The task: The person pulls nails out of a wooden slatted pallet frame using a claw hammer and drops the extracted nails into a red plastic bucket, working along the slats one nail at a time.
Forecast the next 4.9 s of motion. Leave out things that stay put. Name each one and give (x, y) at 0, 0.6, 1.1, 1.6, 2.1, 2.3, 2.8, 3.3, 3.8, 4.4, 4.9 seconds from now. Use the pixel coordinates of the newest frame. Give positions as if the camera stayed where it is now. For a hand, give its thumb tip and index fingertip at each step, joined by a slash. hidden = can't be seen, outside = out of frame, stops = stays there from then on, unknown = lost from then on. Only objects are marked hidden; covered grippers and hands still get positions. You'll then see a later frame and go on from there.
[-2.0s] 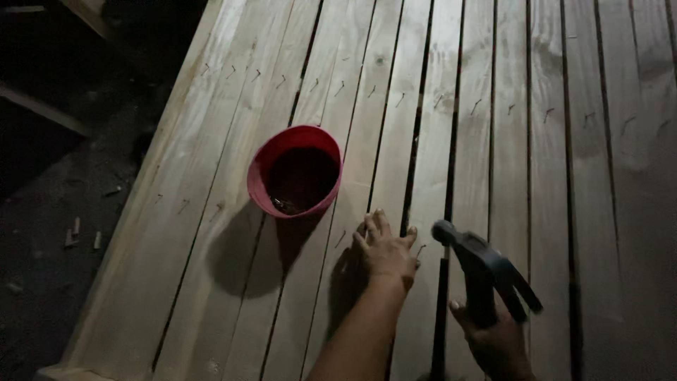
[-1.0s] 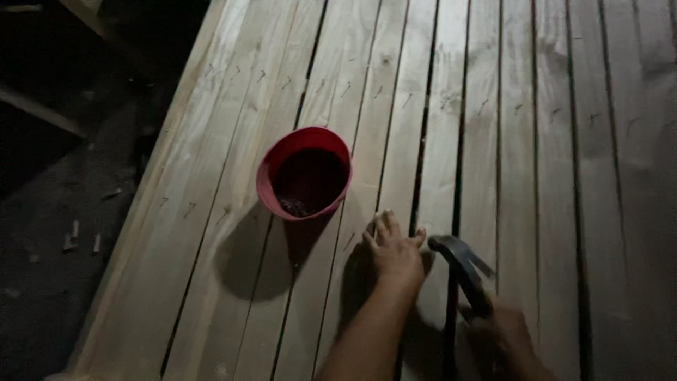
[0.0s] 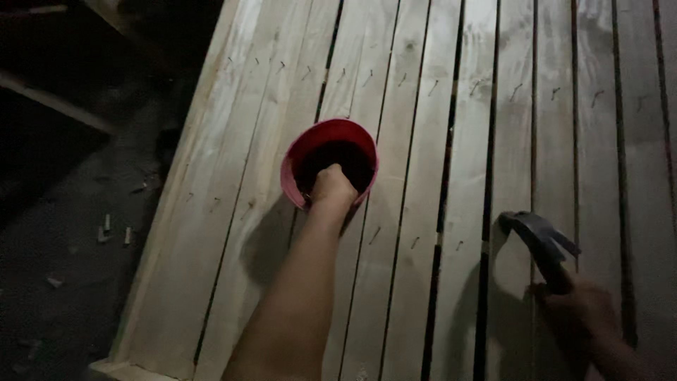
claw hammer: (542, 243) (540, 245) (545, 245) (560, 263) (564, 271) (565, 273) (568, 279) (577, 282) (568, 272) (563, 271) (558, 266)
left hand: (346, 192)/(338, 179) (361, 175)/(361, 171) (358, 154)/(356, 135) (509, 240)/(511, 240) (512, 247)/(515, 248) (513, 250)/(514, 250) (515, 250)/(515, 253) (520, 252)/(518, 253) (519, 254)/(517, 245) (511, 283)/(511, 229) (500, 267)/(512, 223)
right hand: (537, 289)/(548, 292) (538, 288)/(539, 290) (541, 285)/(551, 296) (553, 310)/(573, 323) (559, 317)/(576, 329) (559, 318)/(567, 323) (555, 323)/(564, 332) (566, 326)/(585, 345) (562, 318)/(574, 318) (570, 317)/(585, 321) (560, 316)/(570, 322)

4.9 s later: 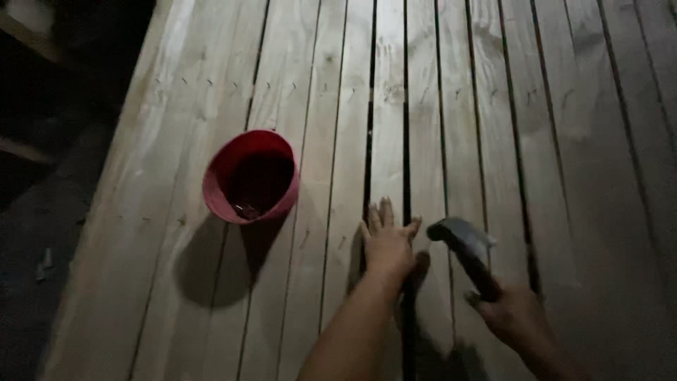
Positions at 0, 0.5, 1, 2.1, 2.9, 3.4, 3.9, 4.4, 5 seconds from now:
claw hammer: (465, 249) (464, 249) (477, 249) (497, 241) (498, 242) (497, 238) (498, 237) (499, 235) (523, 258)
red plastic bucket: (251, 178) (251, 178) (251, 178) (335, 177) (331, 182) stops
left hand: (415, 255)/(422, 213) (418, 265)/(415, 214) (418, 269)/(417, 216) (397, 179)/(374, 190) (363, 186)/(371, 181) (355, 176)/(361, 173) (350, 180)/(352, 163) (373, 168)/(374, 163) (427, 216)/(427, 209)
right hand: (469, 294)/(480, 299) (466, 293)/(480, 291) (474, 296)/(491, 310) (484, 281)/(500, 295) (479, 267)/(501, 278) (474, 271)/(493, 279) (484, 275)/(501, 275) (481, 277)/(501, 292) (529, 301)/(538, 306)

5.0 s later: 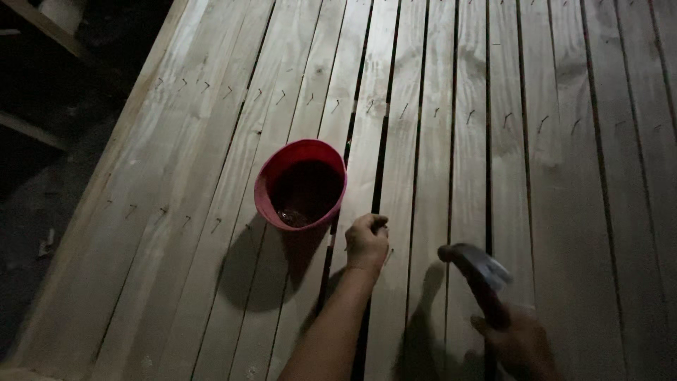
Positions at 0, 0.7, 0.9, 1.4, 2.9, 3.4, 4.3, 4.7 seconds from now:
claw hammer: (478, 275) (486, 294) (486, 293) (480, 292) (498, 277) (466, 280) stops
left hand: (384, 225)/(387, 219) (425, 254)/(426, 255) (425, 253)/(427, 254) (430, 258)/(431, 261) (412, 289)/(411, 221) (416, 282)/(419, 222) (427, 275)/(421, 223) (416, 274)/(421, 219)
right hand: (478, 318)/(488, 325) (480, 339)/(499, 356) (480, 337)/(495, 349) (477, 338)/(491, 354) (470, 310)/(487, 325) (460, 314)/(476, 326) stops

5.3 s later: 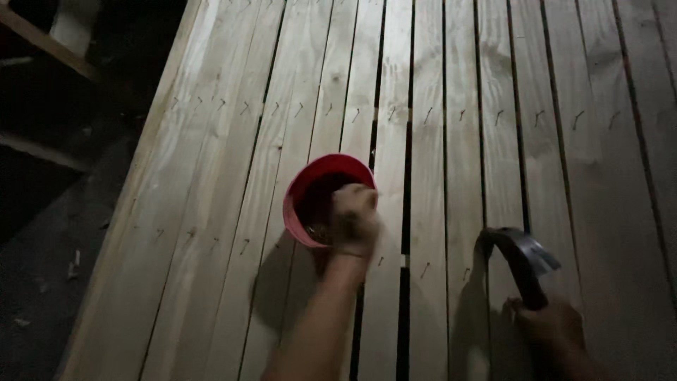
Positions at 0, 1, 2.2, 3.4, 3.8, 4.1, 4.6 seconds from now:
red plastic bucket: (329, 201) (329, 201) (330, 203) (335, 190) (392, 184) stops
left hand: (370, 201)/(376, 199) (352, 204)/(361, 199) (362, 190)/(369, 195) (380, 192)/(381, 197) (442, 193)/(436, 200) (427, 189)/(428, 182) (434, 186)/(439, 182)
right hand: (511, 303)/(528, 317) (511, 305)/(529, 299) (505, 291)/(529, 294) (515, 301)/(528, 301) (511, 301)/(525, 298) (512, 303)/(524, 300) (510, 305)/(518, 304)

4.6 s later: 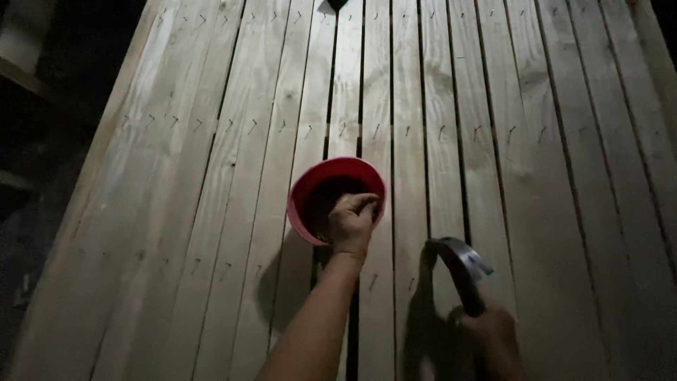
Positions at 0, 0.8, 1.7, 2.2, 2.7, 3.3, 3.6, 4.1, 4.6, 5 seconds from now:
claw hammer: (460, 266) (505, 317) (504, 313) (504, 302) (492, 304) (505, 304) (502, 288) (516, 301) (491, 299) (523, 288)
metal nail: hidden (458, 289) (468, 295) (465, 295) (461, 299) (455, 298) (455, 299) (465, 301) stops
left hand: (372, 203)/(377, 198) (446, 277)/(448, 276) (454, 281)/(455, 279) (455, 282)/(456, 281) (454, 281)/(454, 280) (445, 288)/(447, 281) (447, 292)/(447, 279) (455, 284)/(456, 285) (451, 283)/(455, 282) (453, 317)/(441, 266)
right hand: (453, 312)/(462, 310) (508, 366)/(520, 371) (501, 360)/(516, 364) (494, 346)/(512, 363) (496, 351)/(508, 351) (509, 354)/(520, 350) (500, 339)/(513, 343) (510, 348)/(530, 365) (496, 348)/(509, 353) (499, 336)/(519, 341)

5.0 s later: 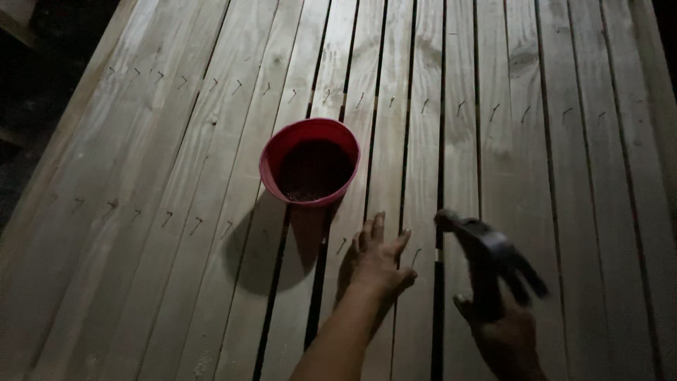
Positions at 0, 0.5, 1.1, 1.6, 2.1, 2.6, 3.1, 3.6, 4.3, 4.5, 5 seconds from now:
claw hammer: (486, 257) (460, 256) (476, 266) (476, 262) (476, 262) (472, 263) (462, 272) (457, 267) (473, 257) (486, 265) (504, 271)
metal nail: (415, 257) (415, 257) (416, 248) (418, 242) (418, 248) (420, 251) (419, 250) (416, 250) (415, 258) stops
left hand: (412, 279)/(407, 230) (412, 281)/(409, 232) (418, 243)/(419, 239) (414, 237)/(414, 232) (413, 244)/(418, 246) (416, 249)/(419, 251) (419, 247)/(421, 249) (411, 249)/(414, 249) (395, 255)/(408, 252) stops
right hand: (457, 302)/(477, 309) (446, 300)/(468, 319) (465, 305)/(480, 316) (467, 302)/(482, 320) (467, 302)/(480, 315) (464, 302)/(480, 316) (455, 315)/(466, 329) (454, 310)/(466, 315) (456, 306)/(475, 322) (455, 301)/(471, 303) (450, 313)/(464, 325)

